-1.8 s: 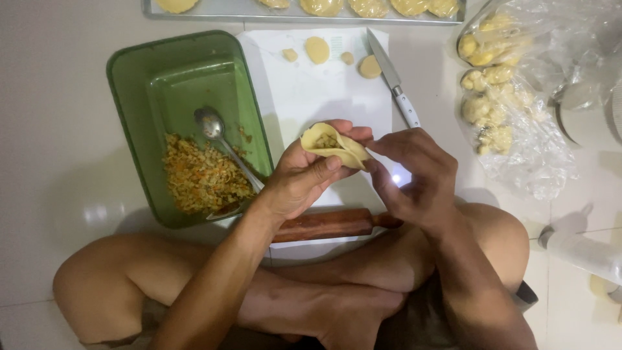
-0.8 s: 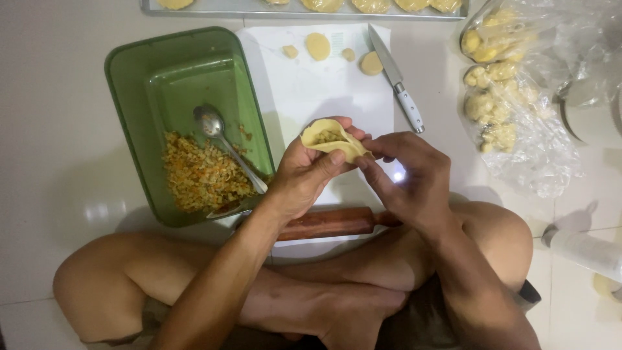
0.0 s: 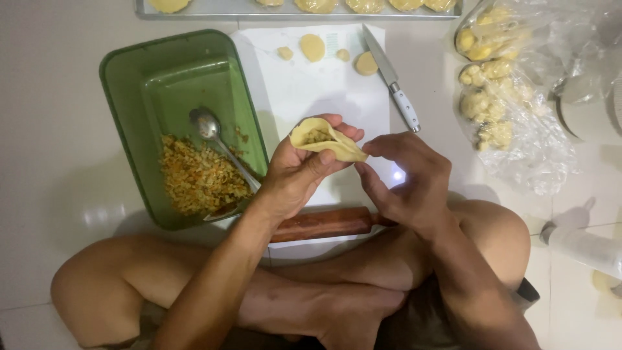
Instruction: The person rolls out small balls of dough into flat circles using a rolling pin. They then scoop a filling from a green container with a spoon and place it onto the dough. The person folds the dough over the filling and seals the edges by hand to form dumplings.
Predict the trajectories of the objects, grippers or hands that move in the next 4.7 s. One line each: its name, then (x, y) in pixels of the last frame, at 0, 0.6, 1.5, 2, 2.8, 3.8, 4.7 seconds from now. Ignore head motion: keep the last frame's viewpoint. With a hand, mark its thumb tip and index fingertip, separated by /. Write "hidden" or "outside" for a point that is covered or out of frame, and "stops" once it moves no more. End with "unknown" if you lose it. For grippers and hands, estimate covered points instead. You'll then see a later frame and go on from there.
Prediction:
filled yellow dough dumpling: (327, 140) (325, 138) (340, 155) (345, 153) (350, 159) stops
left hand: (333, 153)/(338, 118) (332, 152)/(338, 117) (358, 172)/(357, 131) (361, 174)/(360, 139) (365, 177)/(365, 135) (359, 171)/(367, 128) (364, 177)/(373, 128)

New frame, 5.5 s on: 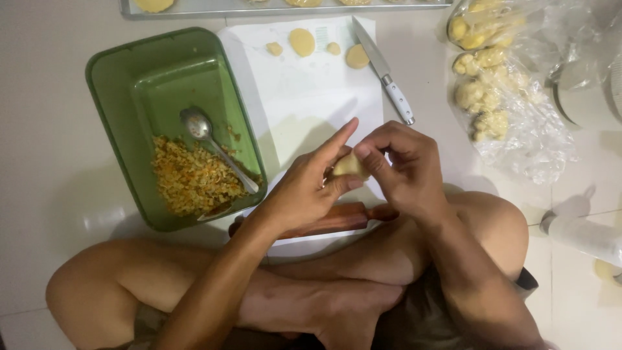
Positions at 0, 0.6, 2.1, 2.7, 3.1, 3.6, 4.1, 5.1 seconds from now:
filled yellow dough dumpling: (348, 164) (347, 146) (342, 147) (346, 149) (348, 153) (350, 159) (351, 165) (337, 148)
left hand: (362, 182)/(356, 118) (350, 166)/(345, 128) (351, 166)/(352, 137) (353, 169)/(354, 138) (354, 172)/(355, 139) (357, 176)/(357, 138) (357, 180)/(361, 142) (345, 162)/(338, 137)
right hand: (358, 146)/(357, 151) (354, 142)/(369, 117) (358, 150)/(359, 156) (360, 144)/(359, 151) (360, 142)/(361, 150) (361, 144)/(362, 152) (359, 146)/(359, 150) (353, 155)/(357, 159)

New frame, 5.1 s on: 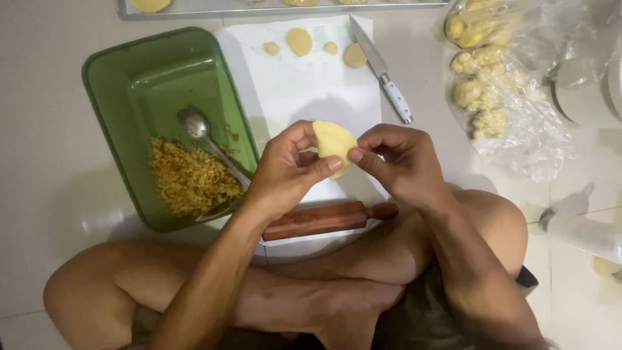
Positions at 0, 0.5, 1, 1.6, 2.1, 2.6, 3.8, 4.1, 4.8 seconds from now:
filled yellow dough dumpling: (334, 147) (336, 147) (327, 139) (329, 143) (320, 134) (315, 130) (316, 133) (321, 137) (329, 139)
left hand: (342, 161)/(335, 136) (348, 164)/(344, 142) (338, 156)/(332, 129) (343, 160)/(338, 133) (331, 148)/(319, 123) (326, 143)/(310, 118) (330, 147)/(312, 119) (338, 155)/(322, 125) (331, 145)/(334, 125)
right hand: (350, 154)/(355, 159) (351, 149)/(355, 152) (347, 151)/(350, 151) (348, 144)/(351, 147) (342, 153)/(345, 150) (344, 150)/(347, 145) (349, 146)/(352, 136) (352, 142)/(349, 147) (335, 156)/(339, 136)

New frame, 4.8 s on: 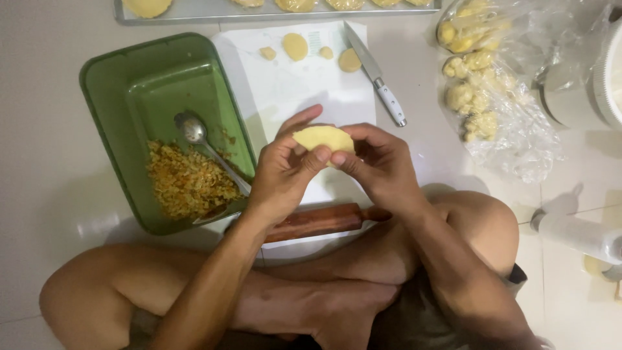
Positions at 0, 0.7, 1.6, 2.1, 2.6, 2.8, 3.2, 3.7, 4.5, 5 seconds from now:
filled yellow dough dumpling: (325, 141) (328, 148) (341, 166) (338, 170) (333, 174) (332, 177) (330, 183) (325, 176) (332, 175) (327, 178)
left hand: (327, 148)/(329, 127) (333, 157)/(334, 124) (341, 169)/(332, 121) (341, 174)/(336, 137) (333, 163)/(332, 155) (334, 166)/(332, 157) (333, 171)/(329, 168) (319, 155)/(327, 152) (337, 165)/(335, 155) (326, 165)/(329, 157)
right hand: (331, 158)/(334, 138) (344, 145)/(342, 139) (360, 143)/(351, 141) (354, 142)/(342, 147) (345, 152)/(339, 149) (340, 161)/(339, 158) (341, 166)/(338, 167) (340, 160)/(329, 154) (340, 163)/(339, 160) (339, 160)/(340, 163)

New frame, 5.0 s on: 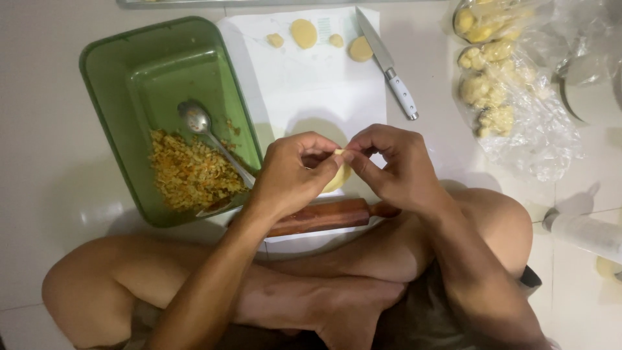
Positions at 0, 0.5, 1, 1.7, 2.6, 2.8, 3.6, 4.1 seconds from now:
left hand: (335, 159)/(338, 150) (336, 154)/(339, 146) (347, 154)/(347, 142) (338, 162)/(341, 157) (345, 155)/(346, 139) (344, 156)/(345, 146) (337, 159)/(340, 151) (340, 153)/(343, 142)

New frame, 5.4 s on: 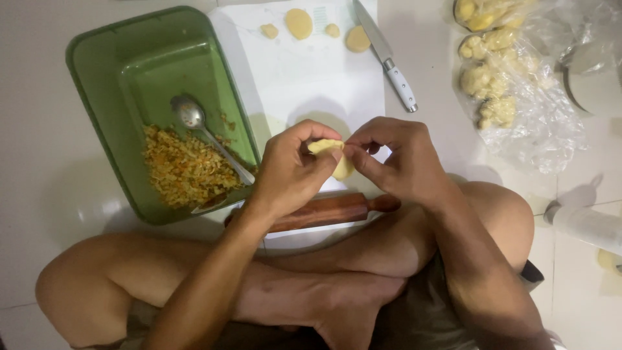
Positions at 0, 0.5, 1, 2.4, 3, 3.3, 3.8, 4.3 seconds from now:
left hand: (334, 151)/(341, 135) (338, 158)/(343, 149) (335, 149)/(339, 139) (338, 158)/(334, 150) (337, 160)/(340, 145) (342, 161)/(343, 148) (341, 167)/(341, 158) (335, 156)/(338, 148)

